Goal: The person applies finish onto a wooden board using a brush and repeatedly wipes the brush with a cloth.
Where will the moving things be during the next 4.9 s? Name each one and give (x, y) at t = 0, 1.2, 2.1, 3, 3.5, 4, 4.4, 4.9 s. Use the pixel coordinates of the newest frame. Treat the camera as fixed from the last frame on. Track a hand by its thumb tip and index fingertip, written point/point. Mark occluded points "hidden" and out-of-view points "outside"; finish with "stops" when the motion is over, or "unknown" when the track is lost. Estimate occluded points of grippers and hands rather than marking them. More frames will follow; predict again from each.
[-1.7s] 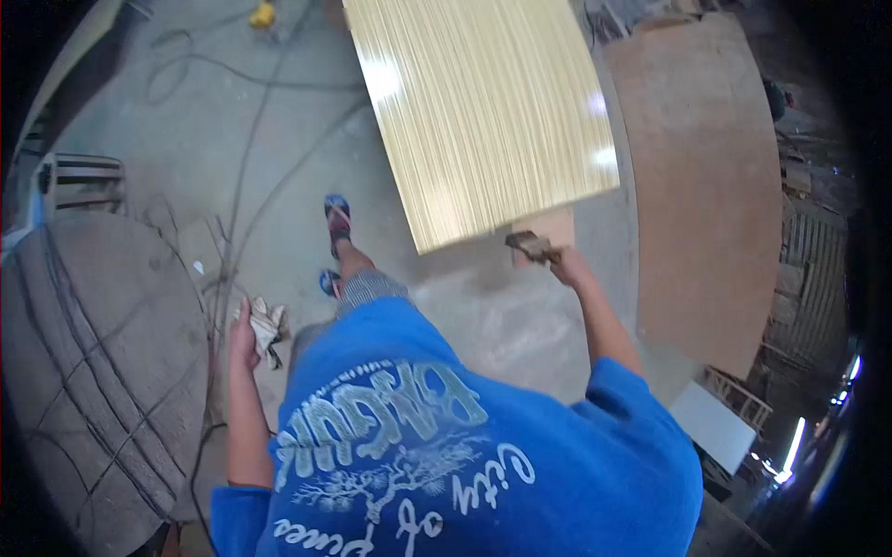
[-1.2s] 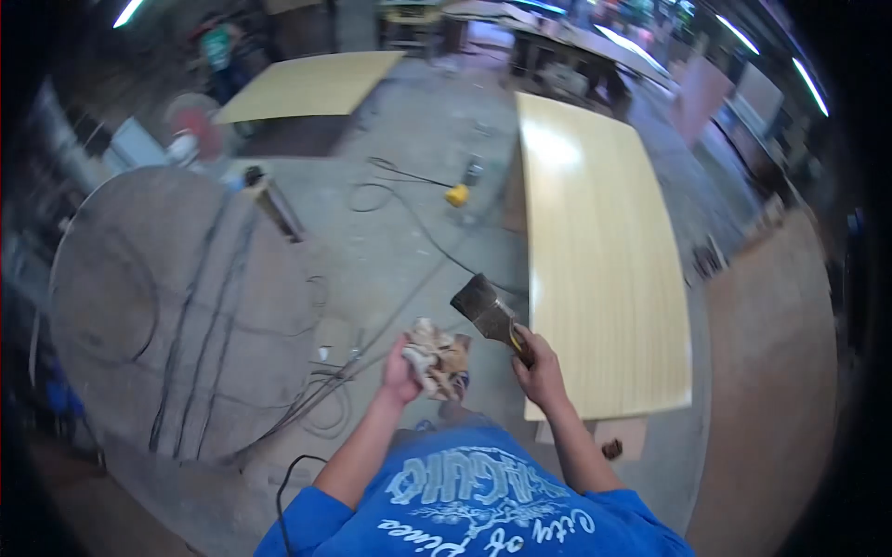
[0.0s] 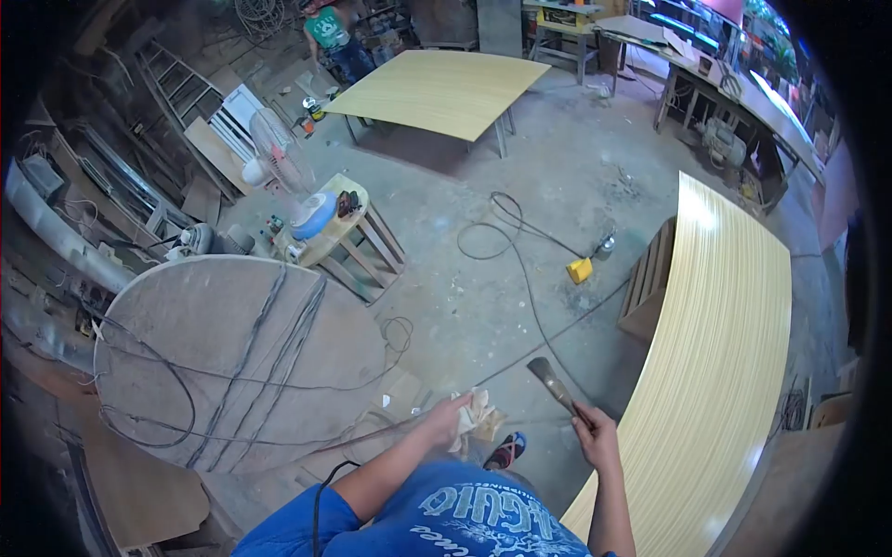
wide paint brush: (557, 389) (750, 238) (723, 196) (717, 319) (694, 408) (642, 509) outside outside
stained crumpled cloth: (475, 419) (559, 233) (588, 244) (542, 331) (514, 409) (482, 496) (473, 516) (478, 518)
left hand: (469, 395)/(482, 400) (554, 203)/(563, 217) (582, 217)/(584, 234) (540, 299)/(543, 316) (514, 373)/(518, 389) (489, 465)/(493, 475) (482, 489)/(486, 498) (489, 492)/(492, 500)
right hand: (574, 423)/(577, 406) (744, 257)/(750, 253) (726, 208)/(723, 201) (720, 338)/(717, 327) (692, 431)/(692, 417) (637, 532)/(640, 518) outside outside

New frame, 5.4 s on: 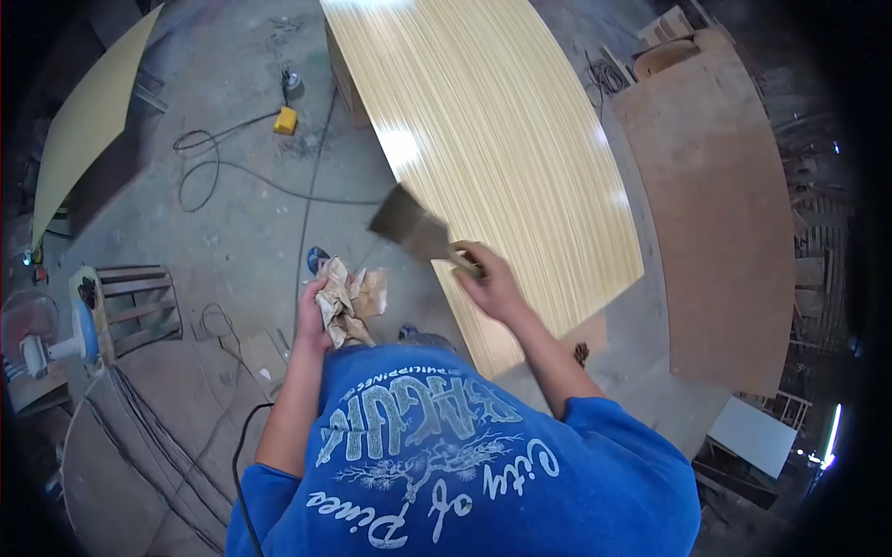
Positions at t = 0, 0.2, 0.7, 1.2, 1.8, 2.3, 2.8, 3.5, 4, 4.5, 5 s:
wide paint brush: (425, 237) (287, 206) (346, 87) outside outside (385, 15) (423, 86) (490, 224) (523, 310) (544, 367) (492, 339)
stained crumpled cloth: (348, 299) (282, 234) (195, 111) (229, 159) (240, 135) (237, 200) (266, 267) (347, 389) (372, 452) (385, 463) (374, 407)
left hand: (322, 277)/(349, 270) (248, 207)/(273, 193) (170, 107)/(191, 96) (237, 155)/(229, 158) (252, 129)/(243, 134) (246, 200)/(239, 196) (272, 273)/(261, 262) (354, 397)/(338, 374) (379, 459)/(364, 439) (390, 469)/(376, 452) (369, 400)/(366, 390)
right hand: (458, 274)/(458, 248) (340, 229)/(313, 208) (368, 101)/(359, 88) outside outside (398, 23)/(391, 20) (441, 99)/(428, 92) (510, 243)/(497, 230) (540, 329)/(530, 314) (559, 387)/(550, 375) (513, 364)/(515, 347)

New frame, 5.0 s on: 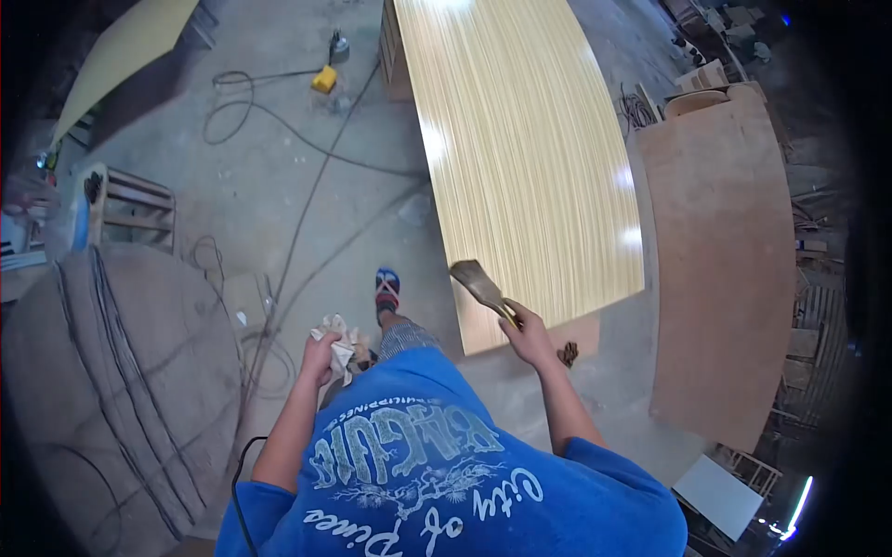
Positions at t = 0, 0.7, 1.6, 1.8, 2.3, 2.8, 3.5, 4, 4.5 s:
wide paint brush: (484, 290) (422, 77) outside outside outside outside (452, 79) (472, 155) (487, 240)
stained crumpled cloth: (341, 345) (265, 177) (265, 70) (270, 69) (272, 78) (257, 142) (293, 211) (319, 291) (332, 350)
left hand: (337, 335)/(338, 325) (259, 150)/(267, 156) (264, 57)/(264, 71) (271, 55)/(268, 73) (273, 63)/(269, 82) (252, 122)/(252, 136) (276, 181)/(284, 199) (295, 258)/(307, 272) (309, 321)/(321, 326)
right hand: (502, 320)/(506, 305) (420, 96)/(429, 98) outside outside outside (433, 4)/(429, 2) (463, 93)/(456, 88) (486, 175)/(475, 165) (501, 262)/(490, 248)

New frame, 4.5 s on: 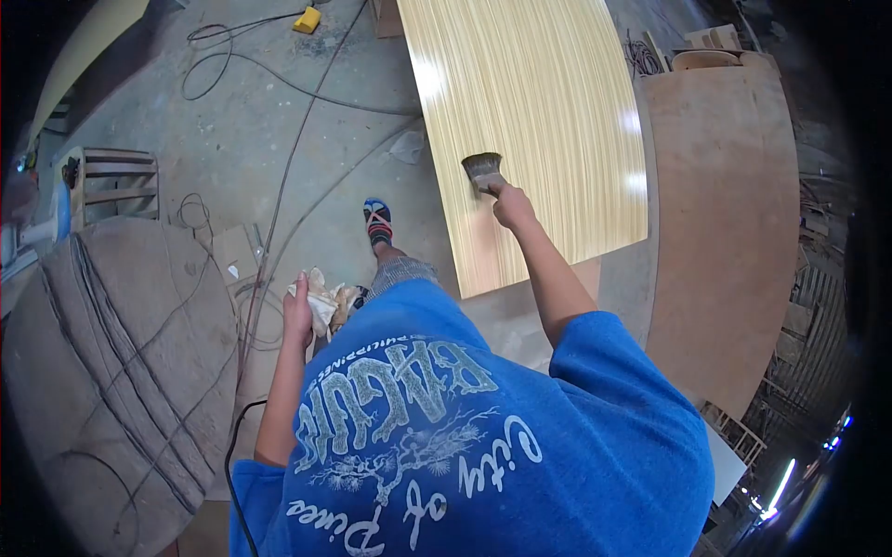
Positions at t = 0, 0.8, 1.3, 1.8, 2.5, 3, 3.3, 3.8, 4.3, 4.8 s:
wide paint brush: (488, 178) (502, 302) (459, 330) (407, 364) (368, 386) (488, 296) (474, 285) (446, 155) (414, 16) outside
stained crumpled cloth: (325, 302) (340, 369) (355, 355) (301, 351) (311, 328) (307, 303) (289, 288) (246, 247) (209, 143) (214, 41)
left hand: (299, 273)/(312, 277) (319, 347)/(328, 347) (330, 341)/(349, 334) (267, 341)/(290, 321) (314, 314)/(321, 303) (310, 283)/(304, 280) (290, 266)/(283, 267) (249, 226)/(244, 231) (212, 119)/(207, 133) (221, 28)/(213, 42)
right hand: (503, 202)/(491, 187) (514, 324)/(505, 313) (480, 362)/(483, 329) (443, 373)/(418, 360) (383, 420)/(357, 370) (484, 290)/(497, 288) (469, 281)/(483, 279) (440, 146)/(461, 148) (407, 6)/(427, 10) outside

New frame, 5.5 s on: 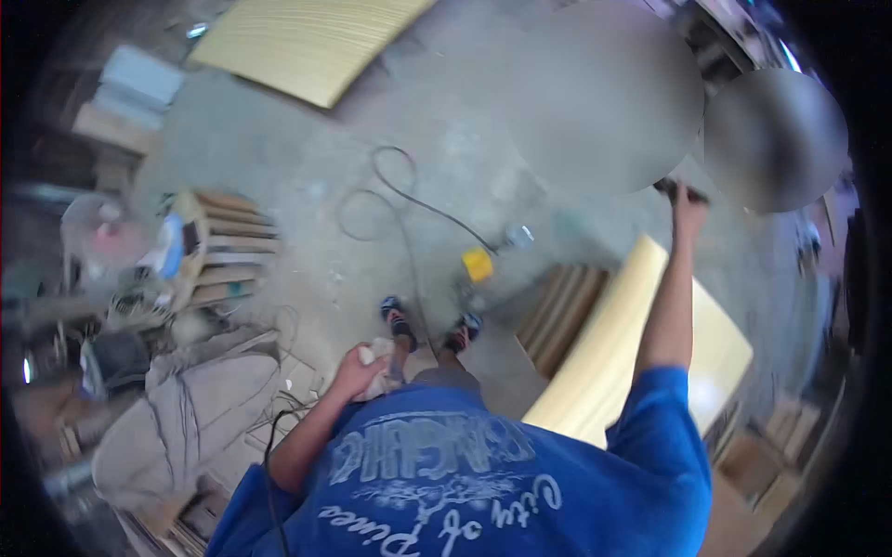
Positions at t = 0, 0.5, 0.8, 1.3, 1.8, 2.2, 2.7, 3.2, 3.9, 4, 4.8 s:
wide paint brush: (679, 191) (452, 117) (438, 55) (552, 44) (700, 103) (786, 206) (799, 295) (744, 418) (714, 401) (699, 422) (595, 522)
stained crumpled cloth: (374, 363) (397, 157) (395, 85) (528, 31) (696, 94) (750, 160) (788, 271) (782, 376) (747, 436) (737, 446) (668, 523)
left hand: (386, 360)/(376, 349) (374, 132)/(403, 131) (397, 60)/(414, 69) (532, 13)/(547, 29) (707, 83)/(709, 104) (766, 159)/(759, 174) (794, 285)/(786, 291) (785, 388)/(780, 389) (743, 449)/(740, 447) (733, 458)/(730, 455) (662, 529)/(661, 526)
right hand: (678, 182)/(683, 189) (448, 116)/(459, 98) (425, 51)/(434, 44) (551, 36)/(553, 39) (701, 91)/(702, 101) (788, 198)/(786, 206) (802, 293)/(798, 295) (747, 423)/(740, 414) (711, 410)/(711, 399) (696, 431)/(696, 420) (592, 528)/(591, 520)

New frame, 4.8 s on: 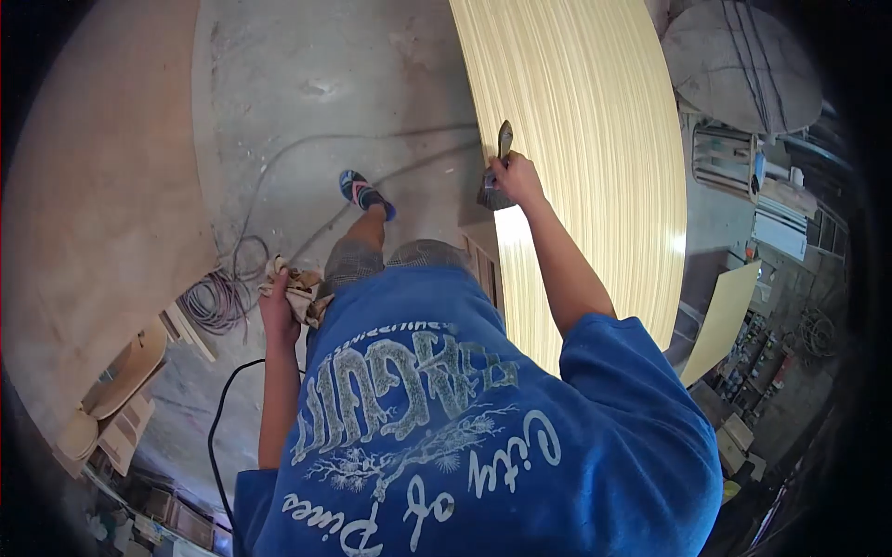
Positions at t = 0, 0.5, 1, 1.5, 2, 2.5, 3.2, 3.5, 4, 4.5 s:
wide paint brush: (498, 171) (466, 18) outside outside outside outside outside outside outside (496, 41)
stained crumpled cloth: (294, 290) (241, 155) (260, 28) outside outside outside outside outside (285, 38) (280, 162)
left hand: (285, 270)/(286, 266) (239, 135)/(239, 138) (257, 17)/(254, 28) outside outside outside outside outside (293, 23)/(288, 28) (286, 145)/(283, 144)
right hand: (492, 157)/(502, 168) (454, 12)/(466, 15) outside outside outside outside outside outside outside (516, 65)/(499, 52)

